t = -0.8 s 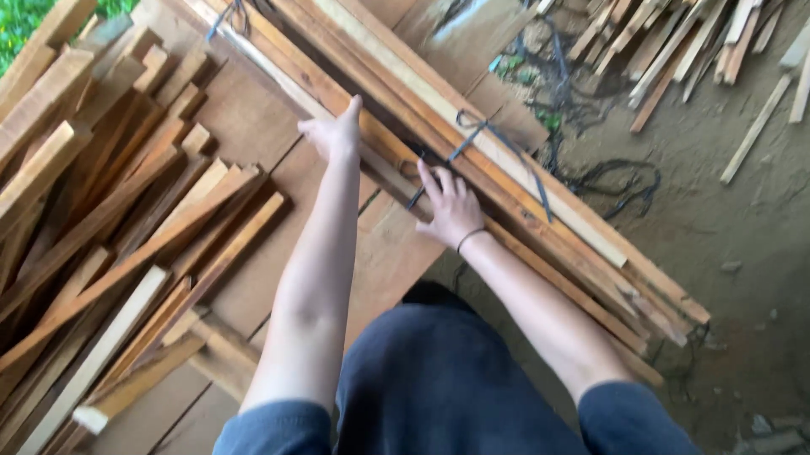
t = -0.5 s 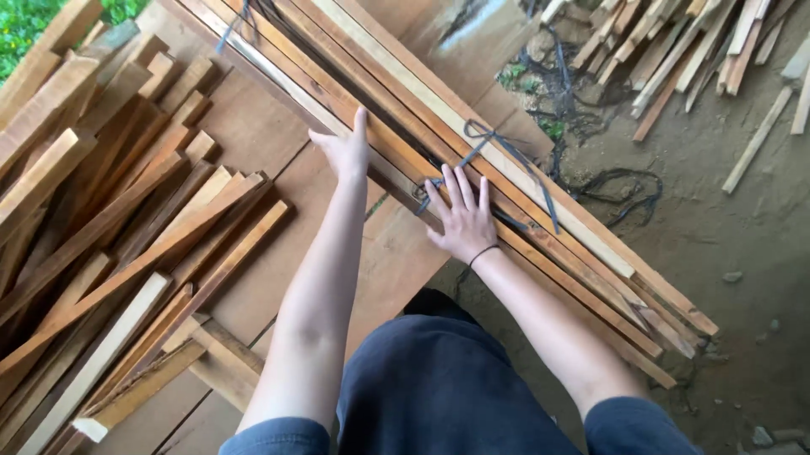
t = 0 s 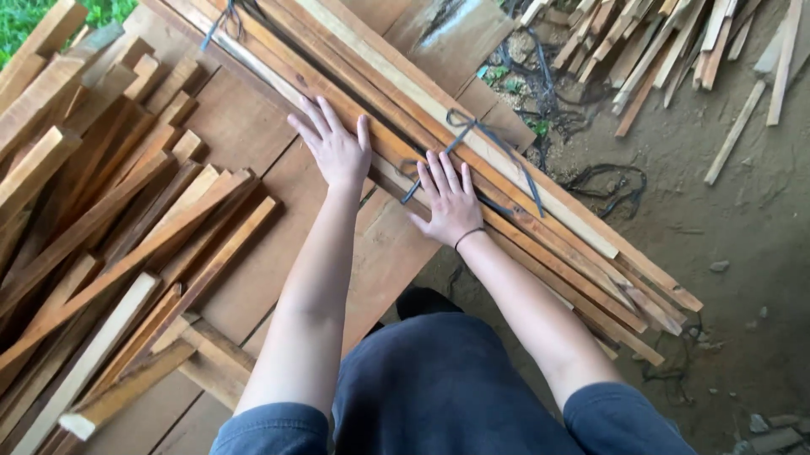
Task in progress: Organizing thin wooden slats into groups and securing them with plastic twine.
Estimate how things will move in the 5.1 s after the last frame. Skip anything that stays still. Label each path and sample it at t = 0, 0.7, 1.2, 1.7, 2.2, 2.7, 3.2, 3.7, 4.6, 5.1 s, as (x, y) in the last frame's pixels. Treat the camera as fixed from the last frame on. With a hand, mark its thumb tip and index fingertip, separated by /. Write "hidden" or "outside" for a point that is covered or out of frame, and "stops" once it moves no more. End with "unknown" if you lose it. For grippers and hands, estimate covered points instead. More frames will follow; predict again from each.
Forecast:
tied bundle of wooden slats: (386, 154) (391, 173) stops
long orange-brown wooden slat: hidden (58, 348) (58, 348) (58, 348) (58, 348) (58, 348) (58, 348) (58, 348) (110, 342) (157, 335)
left hand: (366, 119)/(321, 101) (375, 171)/(333, 146) (208, 266)/(143, 273) outside outside outside outside outside (96, 412)/(63, 401) (131, 409)/(119, 400)
right hand: (412, 215)/(420, 162) (406, 212)/(440, 154) (287, 274)/(278, 231) (144, 400)/(108, 372) (110, 343)/(129, 325) (102, 353)/(128, 336) (107, 336)/(129, 318) (99, 343)/(120, 324) (112, 356)/(52, 342) (133, 334)/(116, 319)

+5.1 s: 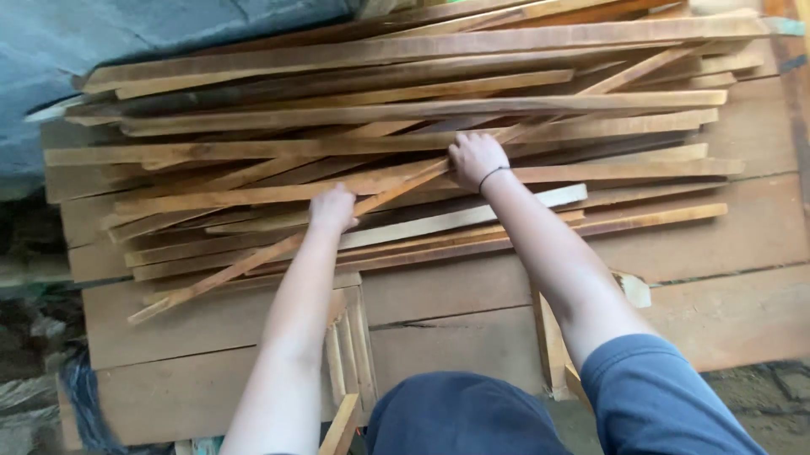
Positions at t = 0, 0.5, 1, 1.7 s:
long orange-brown wooden slat: (402, 186) (403, 199) (464, 239) (454, 260)
left hand: (353, 225)/(347, 206) (361, 238)/(340, 223) (410, 316)/(382, 284) (391, 299)/(394, 279)
right hand: (452, 176)/(457, 152) (443, 211)/(471, 190) (508, 301)/(541, 272) (476, 292)/(485, 274)

